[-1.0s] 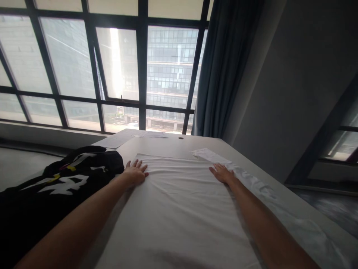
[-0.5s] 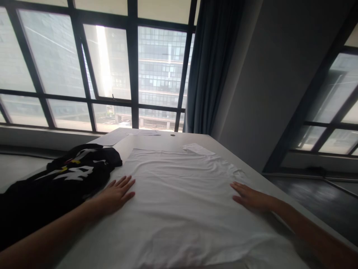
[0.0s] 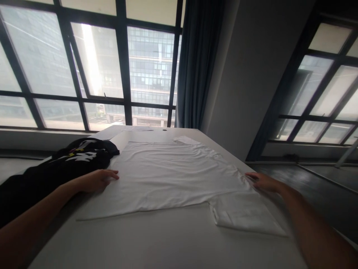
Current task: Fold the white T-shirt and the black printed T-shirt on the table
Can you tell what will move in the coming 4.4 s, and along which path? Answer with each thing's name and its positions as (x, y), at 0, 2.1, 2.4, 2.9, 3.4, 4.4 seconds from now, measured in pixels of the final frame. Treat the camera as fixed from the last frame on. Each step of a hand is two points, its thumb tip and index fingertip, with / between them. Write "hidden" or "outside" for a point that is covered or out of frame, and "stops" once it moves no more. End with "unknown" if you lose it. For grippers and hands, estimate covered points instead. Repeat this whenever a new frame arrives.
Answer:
white T-shirt: (179, 173) (175, 172) (176, 176) (171, 177) (167, 173) (175, 178)
left hand: (116, 182)/(119, 180) (105, 192)/(111, 180) (114, 180)/(111, 173) (109, 172)/(110, 170) (115, 178)/(115, 171) (120, 180)/(123, 173)
right hand: (253, 185)/(241, 173) (244, 184)/(241, 176) (234, 176)/(237, 168) (225, 158)/(225, 157) (219, 174)/(220, 166) (248, 185)/(249, 180)

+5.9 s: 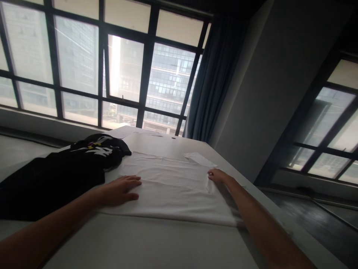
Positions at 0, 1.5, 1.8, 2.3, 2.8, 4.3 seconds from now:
white T-shirt: (176, 187) (175, 187) (170, 186) (168, 186) (169, 187) (177, 193)
left hand: (138, 195)/(142, 182) (133, 190)/(135, 177) (131, 192)/(133, 177) (140, 156)/(138, 159) (136, 156)/(141, 151) unknown
right hand: (210, 178)/(209, 176) (214, 176)/(213, 175) (195, 163)/(195, 160) (194, 157)/(194, 156) (199, 160)/(196, 158) (236, 200)/(251, 208)

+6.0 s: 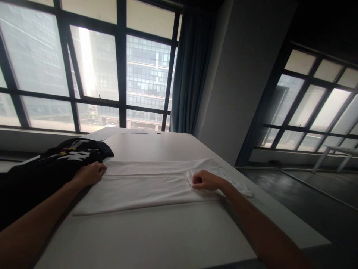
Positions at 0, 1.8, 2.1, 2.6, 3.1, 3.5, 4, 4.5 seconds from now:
white T-shirt: (162, 183) (156, 185) (158, 183) (160, 181) (166, 178) (168, 178) (168, 179) (169, 181)
left hand: (104, 170)/(106, 170) (115, 169)/(116, 165) (115, 172)/(115, 166) (118, 180)/(117, 178) (113, 186)/(110, 179) (110, 188)/(108, 175) (105, 203)/(105, 199) (107, 210)/(103, 209)
right hand: (194, 189)/(196, 188) (190, 165)/(194, 162) (190, 163)/(193, 160) (194, 165)/(197, 163) (222, 174)/(226, 173) (225, 179)/(227, 179) (229, 176)/(229, 177) (229, 175)/(228, 174)

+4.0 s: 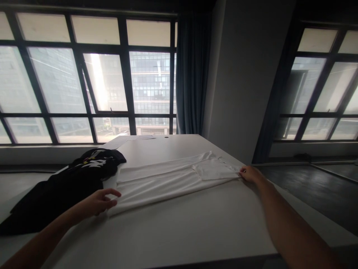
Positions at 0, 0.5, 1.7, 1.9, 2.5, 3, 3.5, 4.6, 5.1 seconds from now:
white T-shirt: (176, 179) (177, 182) (173, 186) (173, 187) (160, 174) (157, 173) (166, 177) (166, 173) (166, 173)
left hand: (120, 202)/(121, 199) (123, 208)/(120, 208) (138, 187)/(140, 183) (135, 186)/(138, 177) (125, 181)/(130, 185) (130, 186)/(134, 184) (137, 199)/(143, 202) (140, 171)/(142, 171) (144, 180)/(147, 171)
right hand: (240, 174)/(240, 175) (240, 172)/(239, 172) (210, 169)/(220, 167) (207, 170)/(218, 169) (178, 153)/(181, 150) (168, 158)/(169, 156) (188, 175)/(188, 171) (191, 170)/(192, 172) (190, 178)/(187, 170)

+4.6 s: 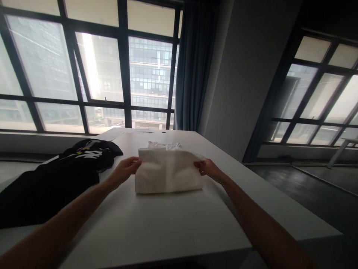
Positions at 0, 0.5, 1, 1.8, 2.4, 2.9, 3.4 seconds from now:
white T-shirt: (168, 168) (167, 168) (167, 167) (168, 181) stops
left hand: (142, 164)/(143, 165) (144, 174)/(147, 165) (144, 180)/(144, 175) (144, 174)/(140, 170) (146, 169)/(144, 168) (154, 187)/(155, 176) (163, 220)/(176, 200)
right hand: (193, 166)/(193, 168) (191, 174)/(188, 166) (191, 175)/(192, 168) (191, 174)/(192, 168) (189, 168)/(188, 165) (179, 183)/(179, 172) (179, 179)/(180, 168)

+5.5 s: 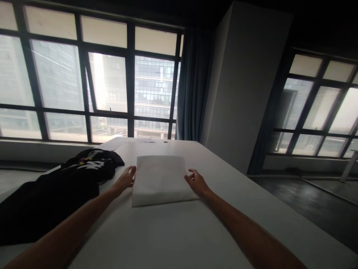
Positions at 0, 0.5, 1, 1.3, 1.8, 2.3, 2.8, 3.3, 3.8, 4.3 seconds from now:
white T-shirt: (161, 180) (163, 184) (164, 186) (162, 211) (162, 210) (164, 209) (164, 207) (168, 206) (212, 181) (223, 176)
left hand: (140, 165)/(138, 166) (145, 185)/(141, 175) unknown
right hand: (185, 174)/(187, 169) (188, 182)/(186, 179) (190, 191)/(189, 189) (192, 195)/(191, 196) (187, 180)/(184, 177) (176, 185)/(176, 174) (176, 189)/(180, 179) (184, 188)/(184, 176) (231, 180)/(235, 174) (206, 182)/(208, 175)

